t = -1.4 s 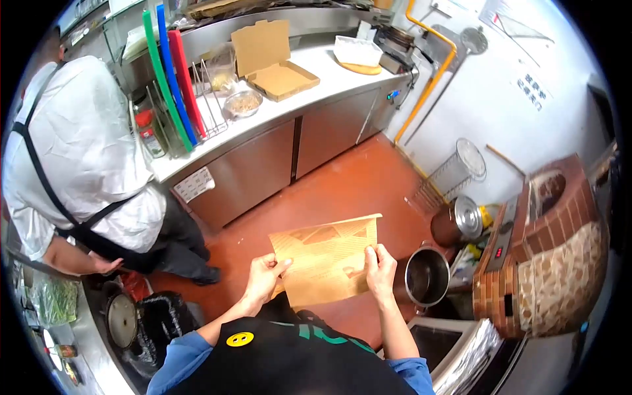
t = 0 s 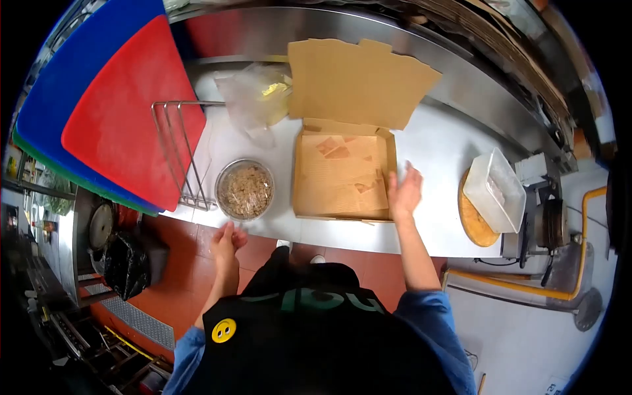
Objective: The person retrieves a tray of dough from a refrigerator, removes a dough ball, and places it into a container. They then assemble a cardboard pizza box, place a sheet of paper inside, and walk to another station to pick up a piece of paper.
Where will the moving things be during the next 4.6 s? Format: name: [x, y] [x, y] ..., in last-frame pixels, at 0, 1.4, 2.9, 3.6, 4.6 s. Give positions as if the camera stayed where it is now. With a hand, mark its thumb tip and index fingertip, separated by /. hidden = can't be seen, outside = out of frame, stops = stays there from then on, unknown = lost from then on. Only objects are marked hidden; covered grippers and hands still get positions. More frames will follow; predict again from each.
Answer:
translucent plastic container with flour and dough: [496, 192] [496, 192] [435, 186] [426, 185] [426, 185]
open cardboard pizza box: [346, 143] [318, 154] stops
left hand: [232, 225]/[236, 228] [209, 223]/[206, 226] [406, 219]/[389, 214] [384, 254]/[378, 251] outside
right hand: [397, 169]/[411, 160] [435, 194]/[450, 178] [473, 193]/[478, 176] [480, 222]/[480, 215] [356, 310]/[345, 306]

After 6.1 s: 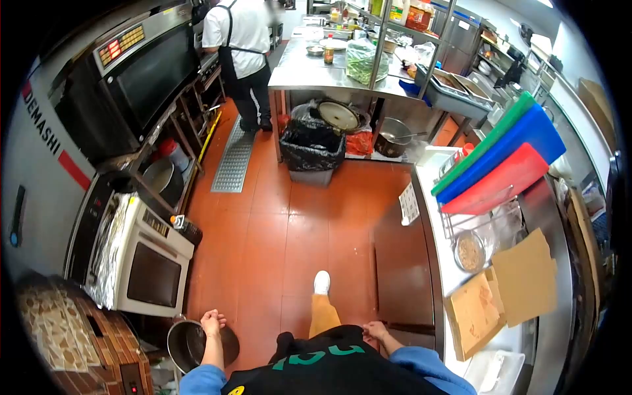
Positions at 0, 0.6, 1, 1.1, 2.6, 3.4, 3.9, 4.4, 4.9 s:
left hand: [214, 309]/[217, 311] [241, 283]/[244, 286] [235, 248]/[238, 251] [224, 213]/[226, 216] [218, 115]/[218, 116] [277, 69]/[277, 71] [258, 67]/[257, 69] [260, 55]/[261, 56] [255, 51]/[255, 52]
right hand: [360, 326]/[361, 329] [344, 213]/[345, 214] [328, 223]/[329, 224] [336, 216]/[337, 219] [297, 73]/[300, 70] [302, 53]/[304, 53] [287, 36]/[288, 36] [283, 27]/[284, 28] [284, 23]/[285, 23]

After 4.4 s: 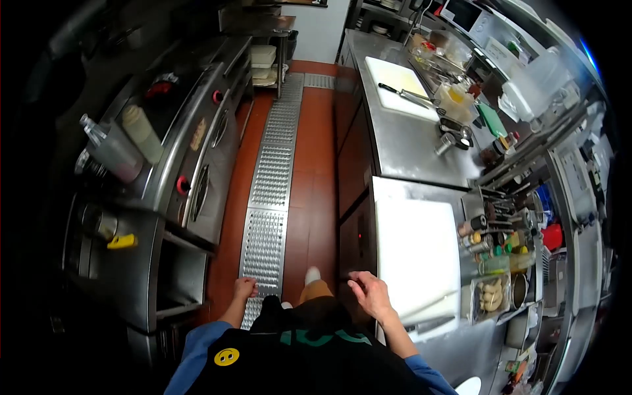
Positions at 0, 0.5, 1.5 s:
left hand: [255, 280]/[256, 282] [232, 211]/[233, 214] [296, 59]/[294, 60]
right hand: [354, 283]/[355, 276] [331, 124]/[332, 121] [345, 43]/[349, 40]

